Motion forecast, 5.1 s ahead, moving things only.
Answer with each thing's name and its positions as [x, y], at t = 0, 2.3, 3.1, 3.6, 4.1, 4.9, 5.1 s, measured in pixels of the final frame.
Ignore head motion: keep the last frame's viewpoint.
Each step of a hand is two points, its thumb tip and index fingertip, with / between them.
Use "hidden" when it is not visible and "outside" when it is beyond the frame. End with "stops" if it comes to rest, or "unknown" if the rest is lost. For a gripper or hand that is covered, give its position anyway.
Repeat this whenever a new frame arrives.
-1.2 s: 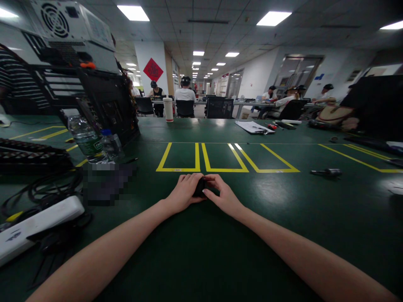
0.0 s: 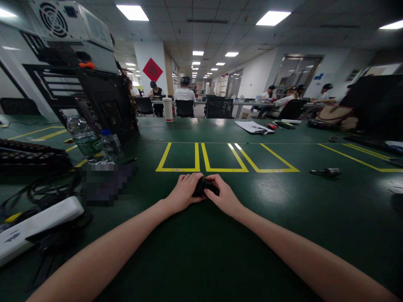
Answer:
black computer mouse: [200, 188] [101, 263] [204, 189] stops
left hand: [204, 198]/[206, 179] [123, 254]/[127, 231] [209, 203]/[212, 177] stops
right hand: [207, 191]/[205, 180] [218, 185]/[215, 184] [209, 191]/[209, 179] [208, 193]/[210, 186] [210, 196]/[210, 186] [210, 190]/[210, 185] [209, 190]/[209, 184]

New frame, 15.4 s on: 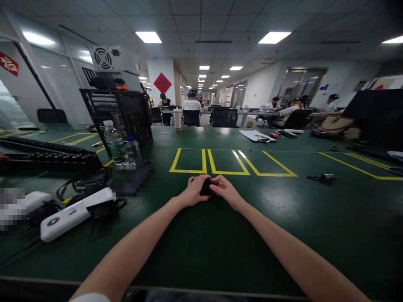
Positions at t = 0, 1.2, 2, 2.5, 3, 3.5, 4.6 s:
black computer mouse: [206, 187] [205, 187] [205, 187] [205, 187] [205, 187] [205, 187] [194, 182]
left hand: [209, 197]/[212, 179] [209, 197]/[212, 179] [209, 197]/[212, 179] [209, 197]/[212, 179] [210, 197]/[212, 179] [209, 196]/[212, 179] [200, 189]/[197, 175]

